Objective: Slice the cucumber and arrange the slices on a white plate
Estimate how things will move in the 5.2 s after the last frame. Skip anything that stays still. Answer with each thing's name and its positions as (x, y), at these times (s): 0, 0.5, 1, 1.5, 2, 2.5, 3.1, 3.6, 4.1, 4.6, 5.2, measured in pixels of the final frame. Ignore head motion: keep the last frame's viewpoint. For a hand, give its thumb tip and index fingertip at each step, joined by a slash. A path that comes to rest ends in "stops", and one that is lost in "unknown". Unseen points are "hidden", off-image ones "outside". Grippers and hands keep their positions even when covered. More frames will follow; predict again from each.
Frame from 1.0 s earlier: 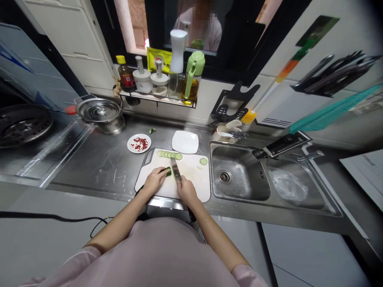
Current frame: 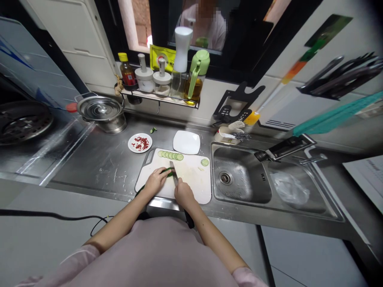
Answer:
kitchen knife with black handle: (176, 180) (175, 178) (175, 179) (174, 179) (173, 177) (173, 176) (182, 177) (190, 183) (191, 185) (203, 187) (201, 181)
long dark green cucumber: (154, 179) (155, 179) (155, 179) (155, 179) (154, 179) (154, 179) (155, 181) (161, 177) (172, 170) (164, 174) (155, 177)
round cucumber slice: hidden hidden hidden hidden hidden hidden (175, 169) (182, 173) (182, 173) (179, 174) (177, 171)
left hand: (166, 175)/(172, 171) (166, 175)/(171, 171) (166, 175)/(171, 171) (166, 175)/(171, 171) (165, 175)/(171, 171) (166, 175)/(171, 171) (164, 168)/(165, 162) (179, 173)/(180, 168) (180, 170)/(182, 169) (179, 170)/(181, 171) (169, 173)/(167, 167)
right hand: (179, 187)/(177, 184) (179, 187)/(177, 183) (178, 188)/(176, 182) (178, 188)/(175, 183) (176, 187)/(174, 182) (175, 185)/(173, 179) (187, 184)/(183, 177) (195, 186)/(191, 176) (197, 189)/(193, 179) (208, 196)/(207, 186) (204, 187)/(203, 184)

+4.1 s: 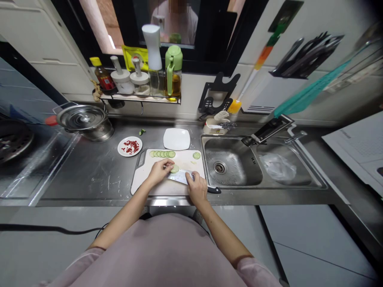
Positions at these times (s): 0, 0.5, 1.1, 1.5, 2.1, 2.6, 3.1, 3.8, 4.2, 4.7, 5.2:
kitchen knife with black handle: (185, 179) (197, 179) (195, 173) (192, 172) (191, 171) (191, 171) (190, 173) (189, 174) (190, 175) (193, 173) (196, 176)
long dark green cucumber: (164, 167) (157, 172) (149, 177) (148, 181) (122, 168) (122, 166) stops
left hand: (172, 166)/(173, 165) (172, 166)/(174, 167) (162, 171)/(160, 165) (153, 183)/(153, 172) (131, 168)/(129, 158) (131, 166)/(130, 157) (130, 166)/(129, 156) (130, 164)/(131, 154) (131, 164)/(129, 153) (161, 171)/(160, 168) (169, 169)/(168, 167)
right hand: (191, 181)/(186, 173) (203, 187)/(200, 177) (198, 178)/(197, 177) (194, 174)/(194, 175) (193, 174)/(193, 174) (193, 174)/(193, 173) (192, 175)/(192, 174) (191, 177)/(192, 174) (191, 177)/(193, 175) (193, 176)/(194, 177) (197, 178)/(196, 179)

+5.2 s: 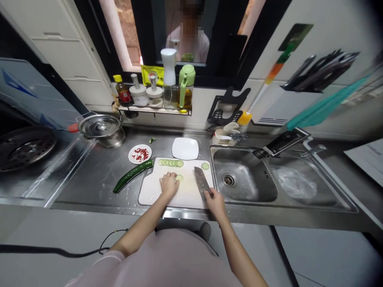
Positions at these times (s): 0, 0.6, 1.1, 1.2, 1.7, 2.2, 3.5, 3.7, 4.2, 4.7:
kitchen knife with black handle: (205, 188) (202, 187) (190, 189) (188, 190) (182, 190) (181, 189) (181, 190) (183, 192) (183, 194) (186, 196)
round cucumber slice: (180, 179) (174, 179) (172, 178) (172, 179) (173, 178) (173, 178) (173, 178) (173, 179) (172, 179) (170, 179)
left hand: (177, 179)/(176, 177) (169, 178)/(172, 176) (167, 176)/(169, 174) stops
right hand: (206, 191)/(205, 192) (202, 187)/(202, 189) (194, 194)/(193, 193) (192, 194)/(191, 194) (188, 195)/(185, 193) (187, 197)/(182, 194) (189, 200)/(184, 195) (190, 203)/(186, 198) (190, 203)/(186, 199) (191, 203)/(189, 200)

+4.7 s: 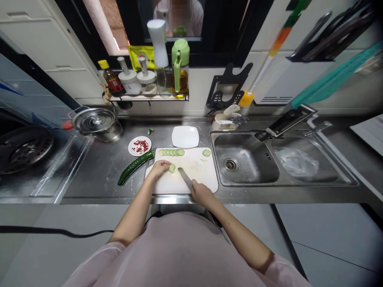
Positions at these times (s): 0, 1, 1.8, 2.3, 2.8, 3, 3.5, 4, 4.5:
kitchen knife with black handle: (189, 183) (192, 182) (182, 180) (210, 176) (197, 176) (198, 178) (205, 179) (208, 173) (194, 177)
round cucumber slice: (181, 152) (181, 152) (181, 152) (181, 152) (181, 152) (181, 152) (183, 154) (177, 168) (175, 169)
round cucumber slice: (172, 168) (159, 161) stops
left hand: (170, 167)/(170, 164) (157, 163)/(155, 160) (155, 165)/(154, 160) (153, 164)/(155, 161) (178, 156)/(178, 152) (181, 153)/(179, 150) (180, 154)/(181, 153) (175, 164)/(175, 163) (171, 166)/(173, 164)
right hand: (194, 189)/(192, 187) (196, 186)/(194, 184) (184, 181)/(182, 180) (211, 178)/(209, 177) (199, 179)/(197, 178) (201, 180)/(199, 180) (207, 181)/(205, 180) (210, 176)/(209, 174) (198, 182)/(197, 180)

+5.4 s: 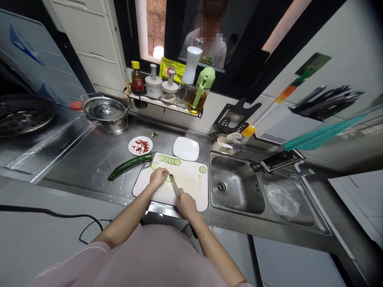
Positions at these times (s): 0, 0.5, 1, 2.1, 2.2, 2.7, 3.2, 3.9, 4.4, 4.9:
kitchen knife with black handle: (177, 191) (176, 189) (175, 188) (178, 194) (177, 193) (176, 191) (189, 200) (188, 197) stops
round cucumber slice: (169, 178) (168, 178) (168, 178) (170, 178) (169, 177) (169, 178) (170, 178) (154, 168) stops
left hand: (165, 174)/(168, 173) (166, 174)/(168, 174) (166, 174)/(168, 174) (165, 174)/(167, 174) (165, 174)/(167, 174) (165, 174)/(167, 174) (166, 176)/(168, 174) (150, 167)/(150, 165) stops
right hand: (181, 198)/(179, 194) (180, 198)/(178, 193) (180, 198)/(177, 192) (183, 204)/(180, 198) (182, 203)/(180, 198) (180, 200)/(178, 194) (192, 205)/(191, 204) (190, 202)/(189, 200) stops

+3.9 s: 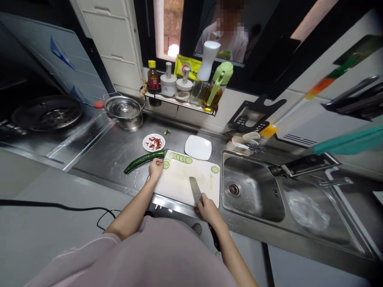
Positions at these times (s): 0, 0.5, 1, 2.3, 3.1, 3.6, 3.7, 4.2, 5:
kitchen knife with black handle: (198, 196) (198, 196) (199, 196) (202, 193) (191, 187) (190, 184) (188, 185) (189, 184) (187, 182)
round cucumber slice: (189, 160) (189, 160) (189, 160) (187, 165) (183, 174) stops
left hand: (162, 164)/(162, 162) (161, 165)/(162, 162) (161, 165)/(163, 163) (183, 163)/(183, 161) (179, 169)/(181, 170) stops
right hand: (200, 202)/(199, 200) (201, 202)/(200, 200) (201, 201)/(200, 199) (205, 200)/(203, 197) (196, 196)/(193, 190) (194, 195)/(191, 190) (193, 195)/(190, 190) (193, 197)/(190, 190) (192, 191)/(189, 186)

